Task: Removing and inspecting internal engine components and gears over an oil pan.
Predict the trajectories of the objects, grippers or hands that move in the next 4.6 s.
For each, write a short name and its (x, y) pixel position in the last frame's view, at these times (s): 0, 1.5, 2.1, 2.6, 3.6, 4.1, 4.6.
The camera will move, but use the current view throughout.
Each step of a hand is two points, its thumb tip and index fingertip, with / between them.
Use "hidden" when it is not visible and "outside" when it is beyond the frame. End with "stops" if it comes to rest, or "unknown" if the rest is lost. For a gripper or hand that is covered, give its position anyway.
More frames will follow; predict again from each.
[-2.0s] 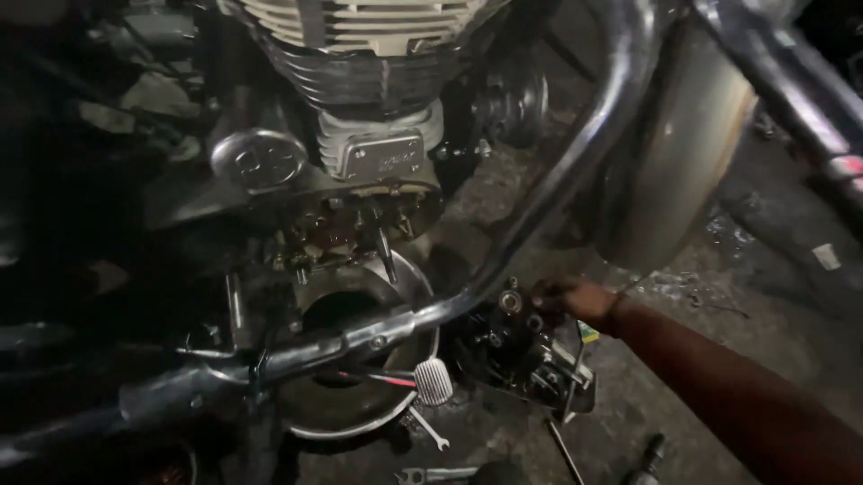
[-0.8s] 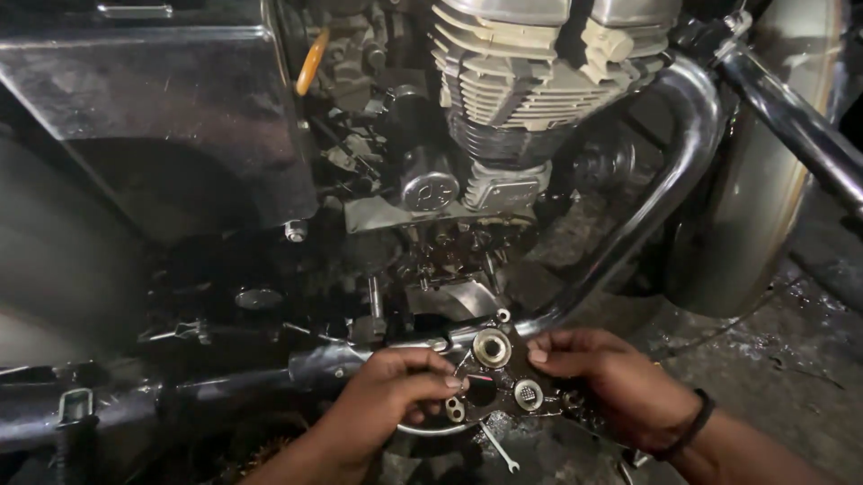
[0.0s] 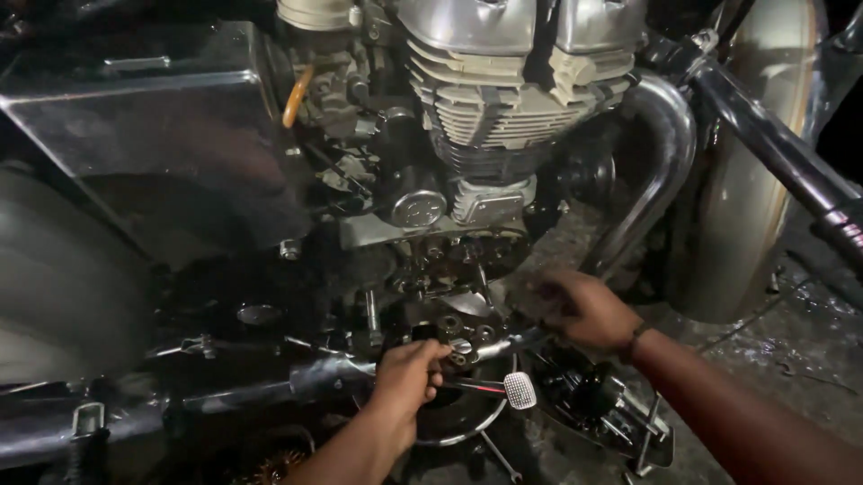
oily triangular metal plate with bushing holes: (467, 339) (469, 333) (470, 354) (471, 355) (504, 426) (487, 419) (483, 419)
left hand: (439, 347)/(449, 357) (444, 345)/(450, 348) (430, 365)/(442, 368) (437, 355)/(447, 356) (457, 406)/(476, 399) (448, 394)/(481, 368) (449, 415)/(475, 365)
right hand: (546, 320)/(533, 283) (503, 336)/(504, 306) (524, 356)/(516, 329) (523, 376)/(517, 354) (555, 448)/(546, 396) (535, 429)/(537, 414) (533, 434)/(539, 410)

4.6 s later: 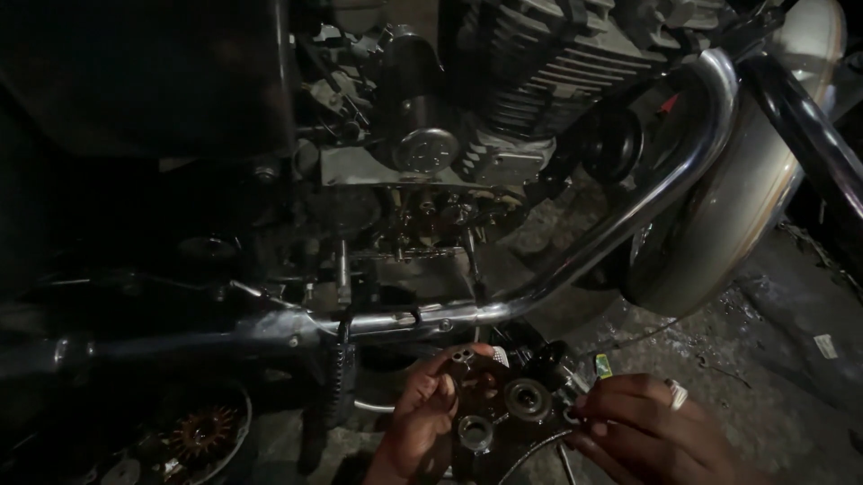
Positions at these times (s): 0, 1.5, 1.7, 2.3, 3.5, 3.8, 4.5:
oily triangular metal plate with bushing holes: (503, 414) (476, 304) (475, 301) (482, 279) (465, 239) (467, 237) (476, 234)
left hand: (457, 404)/(483, 348) (456, 293)/(468, 296) (451, 291)/(465, 293) (453, 289)/(469, 287) (446, 257)/(464, 269) (447, 255)/(456, 255) (445, 248)/(449, 264)
right hand: (570, 438)/(589, 415) (515, 312)/(508, 284) (514, 314)/(511, 282) (517, 273)/(519, 260) (500, 229)/(498, 212) (502, 227)/(501, 209) (502, 228)/(507, 213)

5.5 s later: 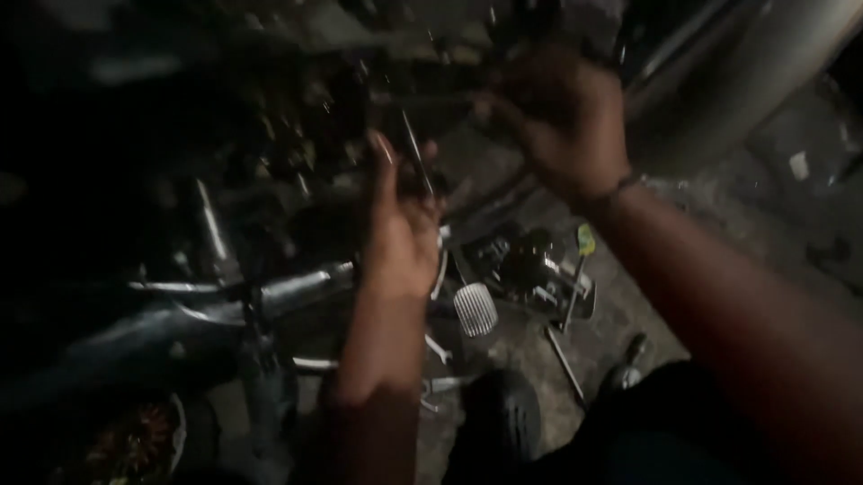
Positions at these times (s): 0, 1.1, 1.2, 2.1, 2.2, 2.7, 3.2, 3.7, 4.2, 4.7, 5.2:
oily triangular metal plate with bushing holes: (426, 110) (430, 114) (431, 117) (438, 119) (438, 121) (443, 119) (448, 118) (444, 122) (436, 121) (436, 112) (440, 113)
left hand: (384, 154)/(414, 154) (394, 140)/(418, 141) (394, 141)/(419, 140) (398, 144)/(433, 153) (397, 145)/(434, 158) (402, 143)/(436, 164) (404, 143)/(435, 151) (405, 148)/(436, 146) (400, 149)/(422, 148) (402, 140)/(417, 155) (395, 140)/(419, 153)
right hand: (486, 116)/(496, 87) (501, 105)/(506, 74) (504, 107)/(508, 78) (509, 108)/(516, 80) (509, 109)/(518, 81) (510, 109)/(516, 81) (507, 112)/(514, 85) (509, 111)/(517, 81) (506, 112)/(521, 76) (503, 105)/(526, 85) (501, 106)/(526, 78)

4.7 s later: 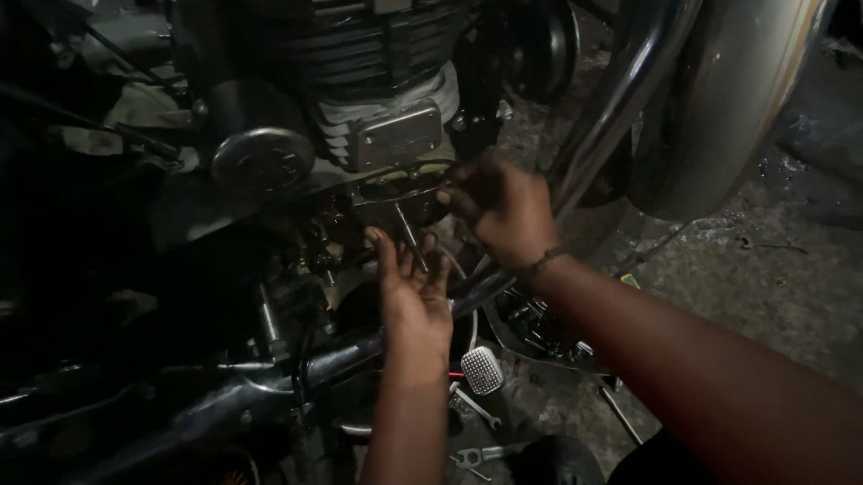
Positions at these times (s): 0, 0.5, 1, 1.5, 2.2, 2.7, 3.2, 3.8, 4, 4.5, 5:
oily triangular metal plate with bushing holes: (399, 212) (402, 211) (408, 223) (413, 236) (427, 252) (435, 377) outside (410, 427) (409, 361) (390, 318) (388, 323)
left hand: (374, 238)/(402, 242) (367, 239)/(401, 241) (368, 241)/(405, 236) (372, 253)/(396, 245) (379, 274)/(405, 266) (369, 346)/(404, 309) (348, 438)/(393, 372) (327, 377)/(366, 340) (345, 317)/(378, 289) (321, 273)/(365, 240) (318, 276)/(360, 242)
right hand: (444, 199)/(462, 181) (443, 200)/(461, 176) (454, 213)/(461, 189) (474, 228)/(461, 207) (474, 249)/(472, 226) (515, 376)/(495, 354) outside (421, 300)/(418, 290) (410, 246)/(400, 226) (398, 233)/(389, 206) (395, 235)/(391, 206)

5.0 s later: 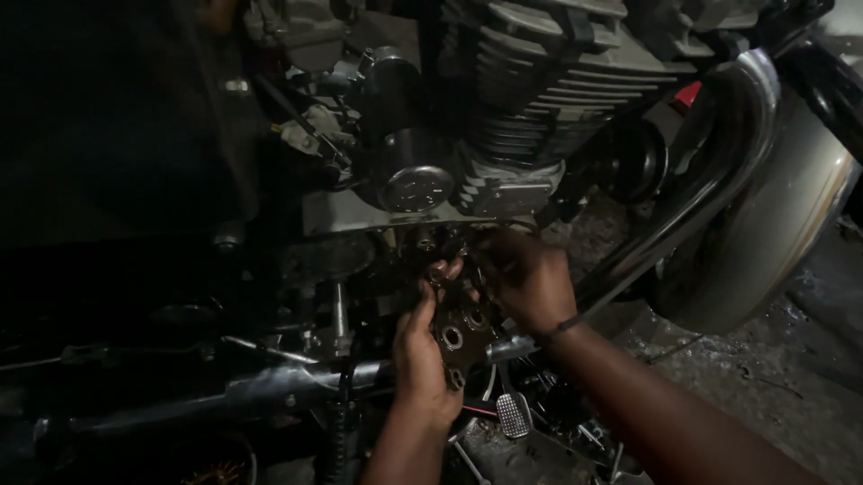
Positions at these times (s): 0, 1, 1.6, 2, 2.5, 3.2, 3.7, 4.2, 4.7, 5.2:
left hand: (421, 278)/(454, 261) (420, 281)/(457, 264) (421, 285)/(455, 268) (422, 287)/(454, 276) (419, 288)/(446, 282) (423, 287)/(450, 266) (425, 286)/(452, 266) (425, 284)/(455, 270) (423, 279)/(452, 261) (422, 277)/(456, 262)
right hand: (481, 263)/(484, 240) (482, 262)/(492, 228) (479, 266)/(478, 247) (478, 279)/(475, 239) (468, 270)/(466, 248) (483, 286)/(480, 241) (482, 266)/(479, 236) (481, 275)/(476, 239) (476, 268)/(475, 241) (476, 266)/(478, 240)

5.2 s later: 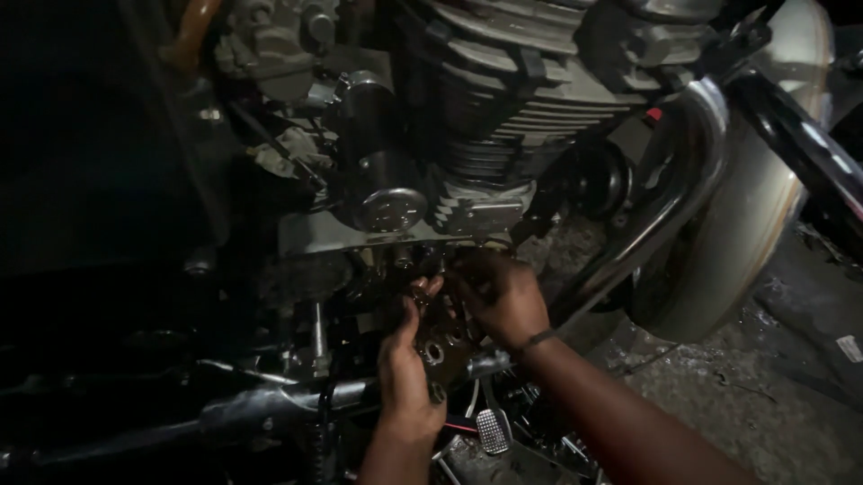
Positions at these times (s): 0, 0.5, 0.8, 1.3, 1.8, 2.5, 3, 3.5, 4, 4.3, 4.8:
oily triangular metal plate with bushing holes: (444, 349) (443, 346) (438, 344) (431, 342) (270, 433) outside outside outside outside outside outside
round metal oil pan: (367, 420) (367, 420) (367, 420) (367, 420) (367, 420) (407, 399) (411, 432) (405, 420) stops
left hand: (406, 296)/(439, 281) (409, 297)/(435, 283) (404, 294)/(429, 279) (395, 289)/(421, 272) (200, 400)/(247, 361) outside/(191, 455) outside/(199, 443) outside/(194, 445) outside/(194, 439) outside/(193, 439) outside/(191, 442)
right hand: (459, 284)/(461, 259) (467, 278)/(471, 261) (482, 277)/(474, 248) (480, 268)/(478, 250) (545, 425)/(548, 416) (413, 477)/outside outside/(447, 464) (397, 465)/(411, 422) (405, 464)/(415, 415) (407, 453)/(418, 408) (393, 475)/(407, 429)

